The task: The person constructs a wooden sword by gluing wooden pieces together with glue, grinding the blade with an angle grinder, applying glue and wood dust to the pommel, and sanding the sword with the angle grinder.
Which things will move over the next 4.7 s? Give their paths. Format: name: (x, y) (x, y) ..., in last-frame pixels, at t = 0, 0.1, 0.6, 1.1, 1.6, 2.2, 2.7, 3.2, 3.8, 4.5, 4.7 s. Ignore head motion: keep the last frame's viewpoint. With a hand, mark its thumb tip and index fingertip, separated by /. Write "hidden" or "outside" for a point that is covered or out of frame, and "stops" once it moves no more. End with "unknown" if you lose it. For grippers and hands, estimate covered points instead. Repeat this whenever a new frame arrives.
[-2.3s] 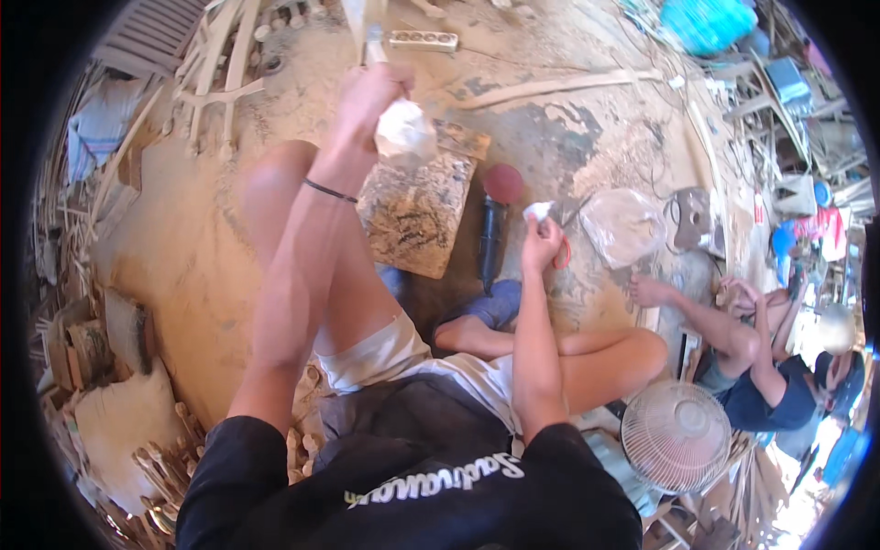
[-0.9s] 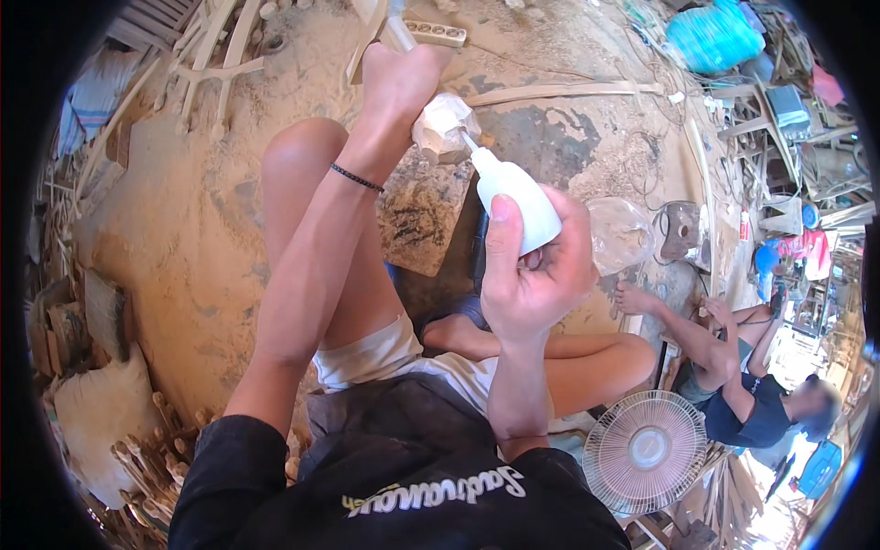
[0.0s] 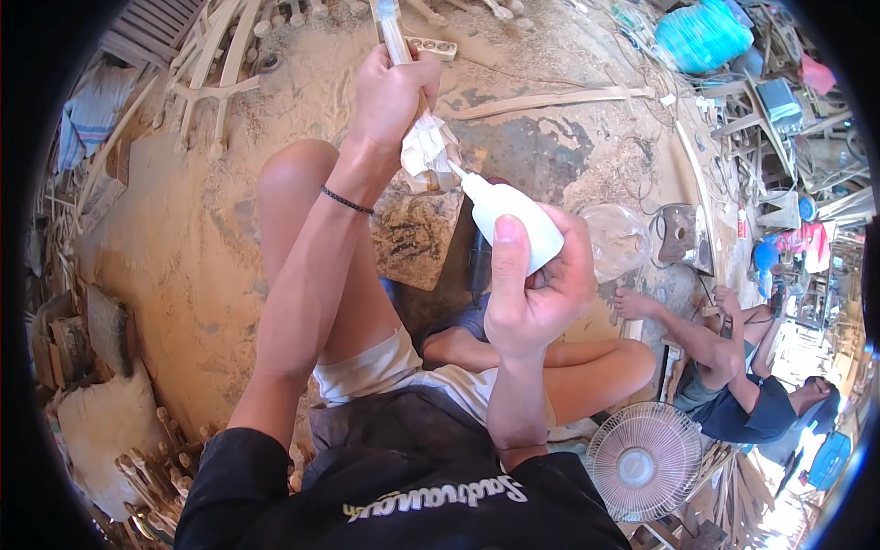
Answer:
wooden sword with carved pommel: (392, 30) (393, 31) (380, 30) (380, 30) (384, 31) (363, 40) (344, 20) (345, 20) (378, 82) (387, 30) (376, 31)
white glue bottle: (513, 224) (513, 226) (518, 237) (521, 232) (533, 228) (517, 241) stops
left hand: (439, 61)/(422, 59) (440, 61)/(424, 55) (434, 63)/(413, 58) (434, 65)/(413, 59) (433, 69)/(416, 62) (385, 65)/(379, 65) (363, 68)/(359, 64) (358, 58)/(353, 60) (387, 79)/(389, 89) (430, 57)/(429, 67) (421, 62)/(419, 66)
right hand: (494, 221)/(521, 208) (494, 223)/(522, 210) (498, 235)/(523, 226) (495, 229)/(521, 216) (510, 230)/(525, 216) (506, 245)/(518, 242) (593, 239)/(602, 234) (595, 238)/(591, 238) (574, 209)/(575, 206) (419, 164)/(472, 106) (404, 169)/(445, 101)

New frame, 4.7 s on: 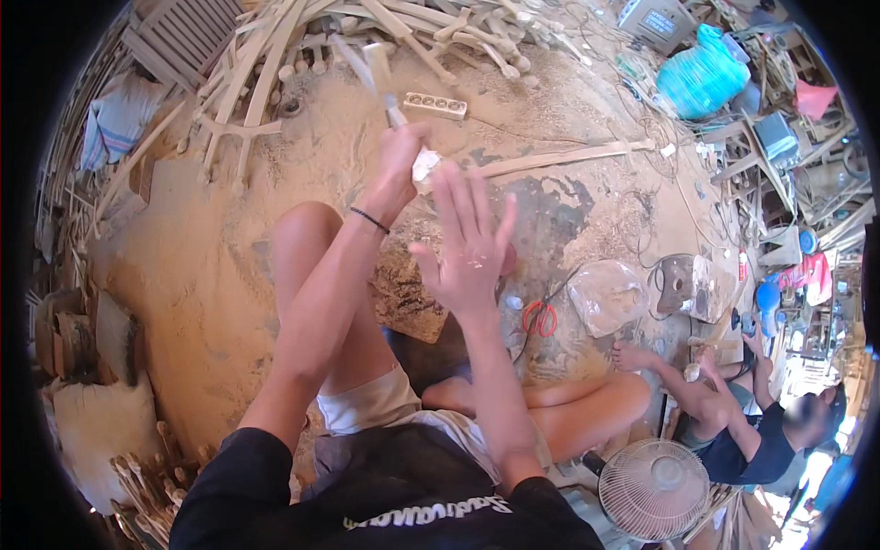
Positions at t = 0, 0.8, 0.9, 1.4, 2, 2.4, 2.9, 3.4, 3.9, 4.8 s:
wooden sword with carved pommel: (390, 99) (348, 94) (351, 77) (329, 56) (268, 41) (151, 110) (141, 191) (175, 188) (168, 258) (158, 259)
angle grinder with sanding disc: (503, 275) (503, 275) (486, 292) (514, 294) (529, 377) (524, 362) (503, 348) (505, 373) (433, 428) (421, 432)
left hand: (430, 131)/(428, 136) (394, 120)/(392, 121) (391, 119)/(387, 117) (388, 97)/(350, 86) (349, 73)/(317, 61) (224, 123)/(219, 126) (186, 196)/(197, 198) (225, 201)/(228, 212) (224, 235)/(225, 260) (217, 233)/(219, 262)
right hand: (411, 238)/(449, 176) (460, 308)/(491, 306) (459, 302)/(482, 300) (475, 285)/(472, 284) (492, 336)/(524, 305) (491, 315)/(509, 300) (461, 308)/(481, 290) (476, 341)/(524, 313) (407, 395)/(464, 333) (385, 401)/(436, 332)

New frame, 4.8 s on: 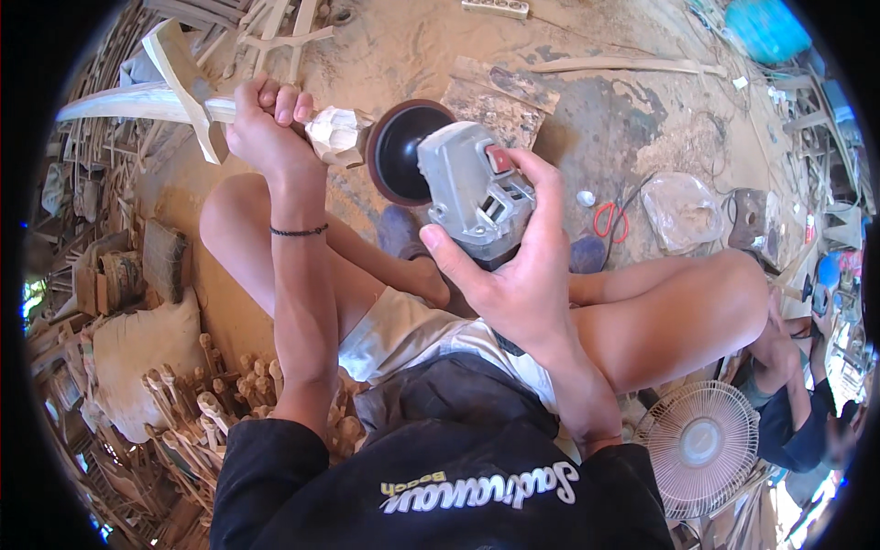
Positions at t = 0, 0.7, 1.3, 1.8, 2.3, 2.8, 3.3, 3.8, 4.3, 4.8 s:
wooden sword with carved pommel: (193, 104) (197, 98) (215, 91) (223, 86) (210, 67) (212, 62) (230, 56) (355, 115) (391, 103) (432, 150)
angle grinder with sanding disc: (477, 213) (469, 206) (463, 210) (478, 204) (466, 216) (473, 218) (515, 205) (641, 202) (687, 231) (681, 225)
left hand: (260, 77)/(258, 102) (255, 77)/(256, 98) (266, 76)/(260, 102) (268, 74)/(261, 100) (258, 73)/(256, 104) (263, 71)/(261, 101) (274, 54)/(277, 67) (347, 61)/(337, 77) (385, 79)/(382, 85) (416, 195)/(414, 188)
right hand: (434, 233)/(504, 151) (428, 233)/(494, 155) (418, 238)/(494, 161) (432, 232)/(509, 158) (426, 258)/(491, 166) (434, 249)/(504, 166) (473, 226)/(554, 152) (601, 205)/(678, 151) (670, 217)/(720, 198) (666, 204)/(705, 195)

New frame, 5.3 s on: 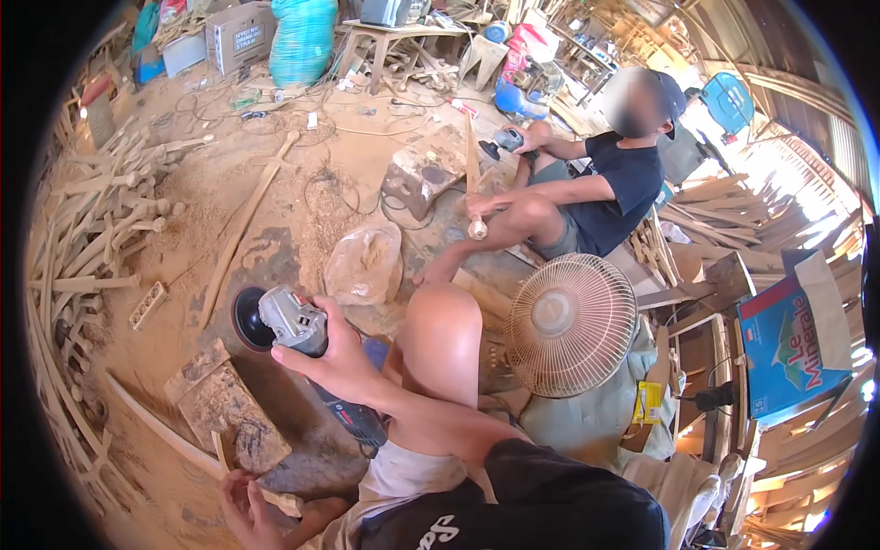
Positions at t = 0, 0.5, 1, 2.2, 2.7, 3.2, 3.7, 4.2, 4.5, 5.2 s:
wooden sword with carved pommel: (217, 467) (217, 467) (217, 467) (142, 497) (117, 500) hidden hidden hidden hidden hidden
angle grinder with sanding disc: (309, 338) (309, 340) (318, 344) (298, 352) (283, 369) (258, 401) (233, 436) (232, 439) (231, 444) (233, 433)
left hand: (257, 488)/(248, 480) outside (223, 504)/(239, 498) (196, 484)/(196, 482) (127, 474)/(126, 478) (108, 455)/(113, 476) (116, 466)/(120, 485) (115, 470)/(119, 489) stops
right hand: (279, 352)/(305, 300) (279, 354)/(302, 307) (292, 352)/(319, 302) (272, 372)/(296, 317) (267, 390)/(286, 329) (256, 429)/(242, 358) (243, 470)/(213, 396) (240, 473)/(211, 403) (241, 476)/(209, 407) (238, 469)/(213, 398)

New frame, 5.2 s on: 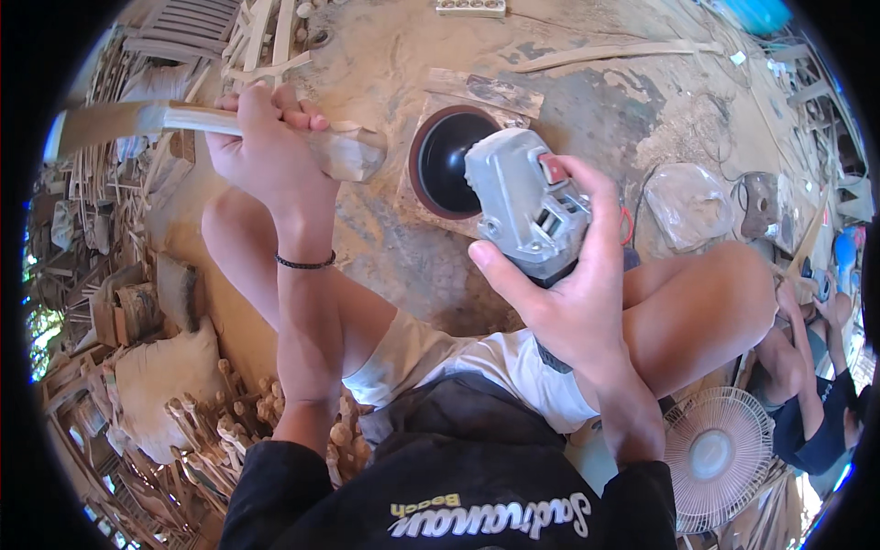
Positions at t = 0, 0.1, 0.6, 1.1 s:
wooden sword with carved pommel: (158, 117) (162, 111) (172, 103) (207, 98)
angle grinder with sanding disc: (529, 217) (526, 218) (516, 215) (485, 225)
left hand: (269, 85)/(262, 114) (270, 86)/(264, 108) (274, 86)/(272, 98) (294, 86)/(296, 98)
right hand: (477, 252)/(551, 158) (478, 255)/(552, 157) (471, 250)/(543, 156) (443, 271)/(522, 163)

